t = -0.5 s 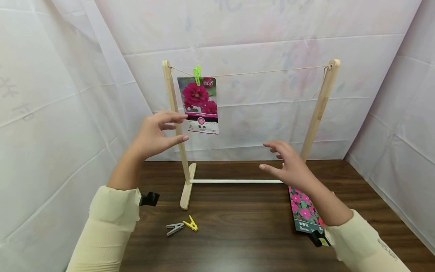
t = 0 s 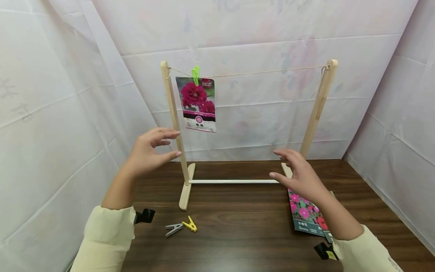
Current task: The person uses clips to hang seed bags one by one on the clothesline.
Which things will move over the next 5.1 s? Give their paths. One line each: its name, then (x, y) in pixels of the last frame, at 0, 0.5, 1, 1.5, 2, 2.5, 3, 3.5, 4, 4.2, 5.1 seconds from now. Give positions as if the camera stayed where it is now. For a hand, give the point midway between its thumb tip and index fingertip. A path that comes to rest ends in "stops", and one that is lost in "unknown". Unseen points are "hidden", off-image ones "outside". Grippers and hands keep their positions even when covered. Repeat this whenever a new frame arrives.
gray clip: (174, 229) (174, 229) (174, 229) (174, 229) (174, 229) (174, 229) (174, 229) (174, 229) (174, 229) (179, 224) (174, 219)
left hand: (174, 145) (170, 158) (163, 168) (159, 180) (158, 192) (160, 203) (161, 210) (163, 218) (166, 226) (166, 227) (160, 220)
right hand: (267, 164) (282, 168) (296, 171) (311, 177) (326, 185) (337, 197) (339, 205) (341, 213) (336, 220) (337, 220) (341, 221)

